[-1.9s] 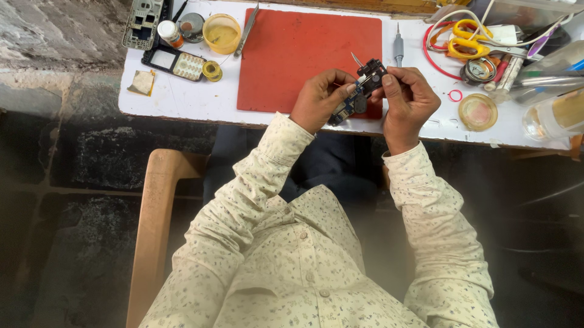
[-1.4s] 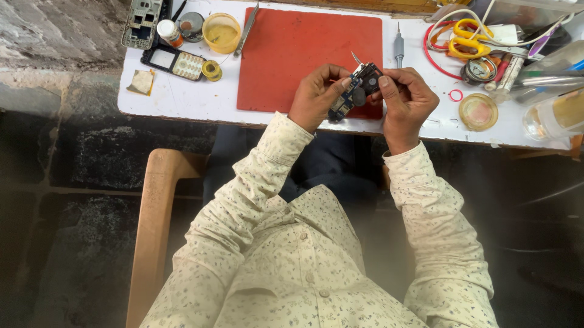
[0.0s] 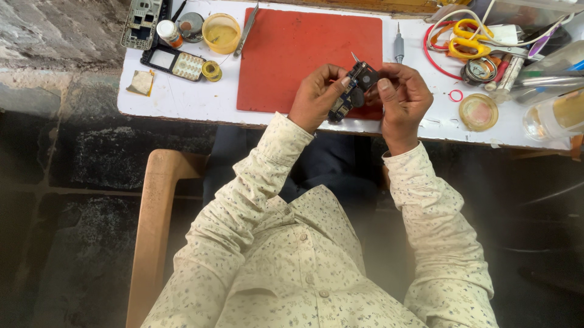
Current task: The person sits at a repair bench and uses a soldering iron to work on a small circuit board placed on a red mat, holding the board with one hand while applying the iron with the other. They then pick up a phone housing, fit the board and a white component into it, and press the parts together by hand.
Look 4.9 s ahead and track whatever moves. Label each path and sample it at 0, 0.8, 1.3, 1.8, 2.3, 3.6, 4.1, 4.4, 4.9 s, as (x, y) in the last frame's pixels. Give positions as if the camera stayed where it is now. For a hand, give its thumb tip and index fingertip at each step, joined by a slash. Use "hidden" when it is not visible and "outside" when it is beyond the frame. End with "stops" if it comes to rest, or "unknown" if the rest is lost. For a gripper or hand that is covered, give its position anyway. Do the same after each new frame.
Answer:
left hand: (346, 79)/(348, 80) (341, 72)/(342, 73) (346, 78)/(346, 77) (349, 82)/(349, 81) (350, 81)/(349, 79) (362, 80)/(360, 75) (359, 83)/(359, 78) (361, 84)/(357, 77) (364, 87)/(360, 80)
right hand: (381, 80)/(385, 70) (370, 85)/(385, 76) (376, 81)/(382, 75) (372, 79)/(380, 69) (370, 78)/(375, 67) (367, 86)/(376, 69) (365, 85)/(373, 71) (371, 85)/(378, 71) (374, 81)/(376, 80)

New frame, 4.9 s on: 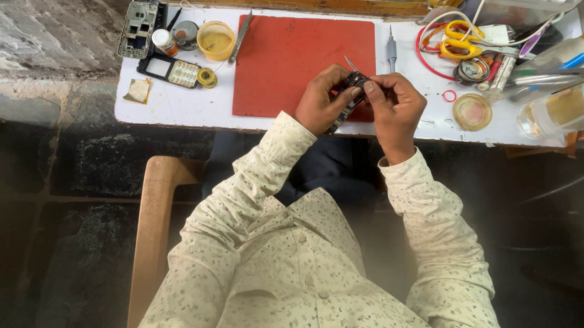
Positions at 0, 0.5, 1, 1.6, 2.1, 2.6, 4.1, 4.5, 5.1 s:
phone circuit board with attached screen and speaker: (347, 102) (347, 102) (340, 94) (339, 91) (336, 88) (348, 86) (329, 100) (335, 100) (335, 101)
left hand: (358, 90)/(355, 82) (356, 88)/(353, 82) (346, 74)/(349, 76) (345, 74)/(346, 66) (341, 75)/(337, 55) (327, 91)/(334, 68) (310, 112)/(314, 73) stops
right hand: (368, 84)/(370, 82) (370, 81)/(369, 80) (373, 80)/(366, 77) (354, 90)/(359, 73) (336, 103)/(347, 76) (358, 92)/(356, 83) (327, 112)/(324, 82) (357, 115)/(357, 82) (351, 120)/(353, 93)

